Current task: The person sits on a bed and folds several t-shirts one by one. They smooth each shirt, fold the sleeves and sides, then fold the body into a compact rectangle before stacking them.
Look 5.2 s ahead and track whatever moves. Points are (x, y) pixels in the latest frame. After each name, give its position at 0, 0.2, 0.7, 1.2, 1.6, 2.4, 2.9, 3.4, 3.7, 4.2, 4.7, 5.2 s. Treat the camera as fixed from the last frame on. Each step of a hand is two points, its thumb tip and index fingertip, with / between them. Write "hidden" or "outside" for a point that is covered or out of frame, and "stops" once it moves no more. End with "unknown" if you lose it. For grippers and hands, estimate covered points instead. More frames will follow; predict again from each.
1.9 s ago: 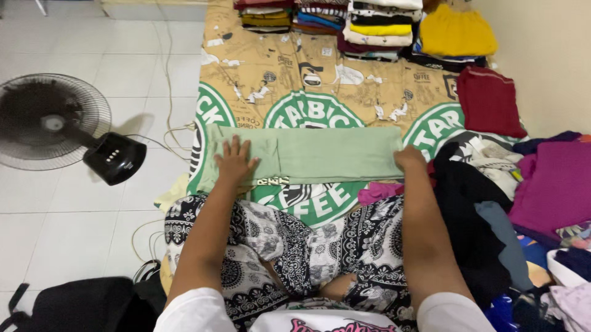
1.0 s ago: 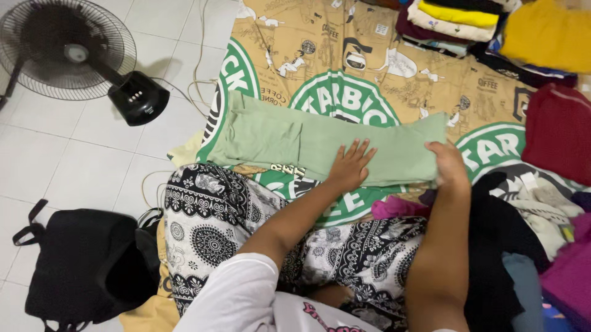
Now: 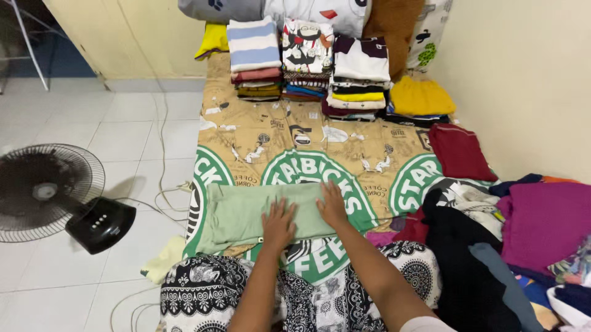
light green t-shirt: (272, 212) (276, 210) (293, 214) (309, 221) (299, 222) (303, 222) (304, 220) (311, 226) (371, 217) (515, 122) (479, 154) (469, 150)
left hand: (294, 226)/(295, 205) (293, 223)/(288, 202) (318, 230)/(310, 209) (311, 220)/(321, 219) (275, 212)/(273, 211) (304, 231)/(300, 209) (303, 232)/(299, 210) (300, 242)/(298, 223) (323, 231)/(318, 215) (351, 233)/(345, 213) stops
right hand: (317, 200)/(323, 181) (329, 194)/(337, 184) (340, 191)/(334, 188) (318, 203)/(315, 189) (299, 205)/(293, 192) (325, 211)/(337, 208) (323, 215)/(324, 209) (327, 218)/(321, 215) (394, 217)/(385, 210) (533, 139)/(526, 127) (488, 172)/(487, 165) (480, 178)/(495, 181)

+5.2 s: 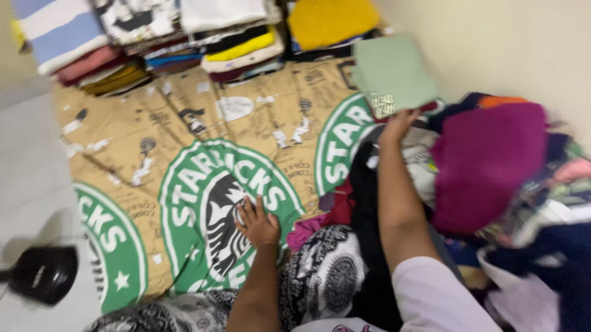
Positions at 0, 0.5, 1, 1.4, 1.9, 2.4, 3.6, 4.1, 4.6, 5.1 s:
magenta t-shirt: (485, 164) (485, 164) (476, 171) (409, 217) (201, 259) (207, 253) (207, 256) (178, 277) (158, 269) (137, 301)
left hand: (270, 215)/(258, 196) (270, 215)/(261, 199) (242, 258)/(241, 242) (218, 243)/(216, 228) (175, 238)/(192, 228) (175, 249)/(185, 235) (186, 276)/(187, 256) (123, 270)/(118, 259) (74, 288)/(66, 283) outside
right hand: (399, 105)/(418, 102) (445, 162)/(466, 148) (531, 167)/(521, 152) (470, 219)/(445, 182) (203, 244)/(204, 243) (227, 195)/(217, 188) (194, 240)/(182, 234) (181, 275)/(181, 266) (213, 223)/(204, 219) (208, 251)/(205, 241)

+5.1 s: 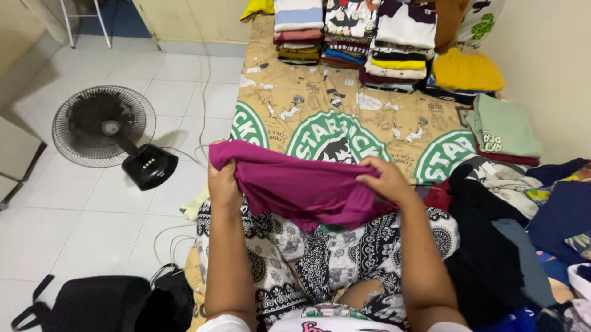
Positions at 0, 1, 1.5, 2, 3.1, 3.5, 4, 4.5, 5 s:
magenta t-shirt: (300, 187) (331, 141) (326, 158) (329, 161) (338, 153) (324, 186) (345, 40) (326, 144) (330, 142)
left hand: (234, 154)/(228, 141) (266, 86)/(241, 69) (302, 174)/(294, 150) (287, 184)/(271, 158) (263, 168)/(262, 160) (240, 144)/(246, 139) (225, 20)/(228, 10) (265, 171)/(262, 169) (270, 175)/(269, 174)
right hand: (360, 179)/(359, 172) (399, 92)/(409, 79) (357, 160)/(362, 145) (382, 167)/(395, 165) (441, 159)/(439, 152) (443, 139)/(441, 136) (497, 59)/(491, 54) (398, 174)/(397, 174) (406, 174)/(404, 175)

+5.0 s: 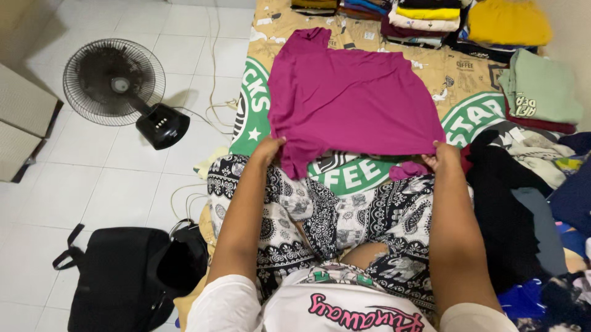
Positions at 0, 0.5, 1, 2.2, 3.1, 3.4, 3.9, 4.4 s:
magenta t-shirt: (349, 101) (341, 108) (338, 99) (336, 119) (340, 123) (336, 129) (335, 141) (340, 139)
left hand: (284, 137)/(284, 136) (271, 151)/(247, 140) (261, 105)/(248, 100) (255, 142)/(249, 137) (289, 135)/(283, 119) (298, 112)/(299, 96) (307, 85)/(297, 63) (293, 70)/(290, 80)
right hand: (432, 136)/(429, 138) (441, 151)/(446, 139) (423, 120)/(423, 109) (415, 155)/(428, 147) (423, 128)/(427, 123) (409, 122)/(415, 112) (403, 120)/(410, 112) (408, 116)/(407, 116)

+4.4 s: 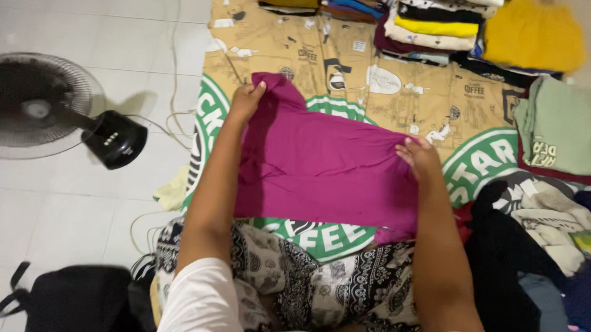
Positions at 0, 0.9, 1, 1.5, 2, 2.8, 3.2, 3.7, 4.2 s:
magenta t-shirt: (325, 168) (320, 176) (319, 177) (319, 180) (320, 181) (270, 177) (279, 178) (278, 179) (270, 180)
left hand: (264, 82)/(261, 93) (241, 164)/(238, 159) (240, 170)/(232, 163) (261, 174)/(254, 148) (326, 186)/(327, 162) (316, 222)/(312, 203) (275, 173)/(256, 153) (275, 170)/(268, 159) (270, 167)/(247, 144)
right hand: (408, 138)/(406, 135) (402, 174)/(399, 170) (401, 183)/(395, 177) (397, 174)/(424, 171) (412, 164)/(411, 160) (303, 167)/(301, 150) (314, 166)/(320, 149) (317, 164)/(325, 149) (303, 171)/(318, 152)

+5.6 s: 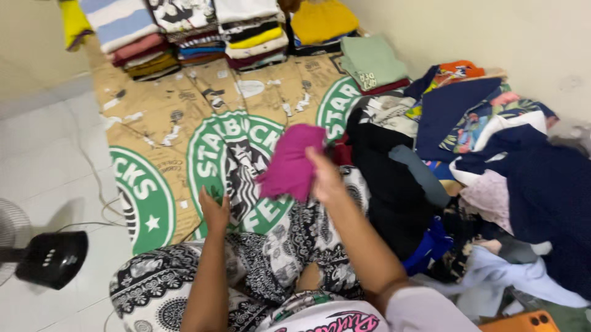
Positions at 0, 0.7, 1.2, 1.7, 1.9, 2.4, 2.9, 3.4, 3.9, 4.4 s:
magenta t-shirt: (294, 161) outside (384, 54) (375, 52) stops
black garment: (380, 166) (380, 166) (380, 166) (380, 166) (380, 166) (387, 167) (425, 136) (308, 90) (233, 189) (225, 194)
left hand: (227, 195)/(203, 186) (295, 173)/(285, 162) (293, 175)/(284, 163) (292, 172)/(284, 160) (292, 171)/(284, 160) (290, 193)/(287, 181) (279, 192)/(280, 188) (282, 180)/(252, 144) (216, 197)/(209, 189) (200, 183)/(193, 170)
right hand: (311, 149)/(299, 148) (450, 2)/outside (402, 75)/(400, 71) (411, 86)/(410, 86) (426, 109)/(427, 104) (392, 146)/(393, 146) (484, 31)/(474, 41) (339, 52)/(333, 51) (252, 174)/(252, 170) (245, 170)/(234, 156)

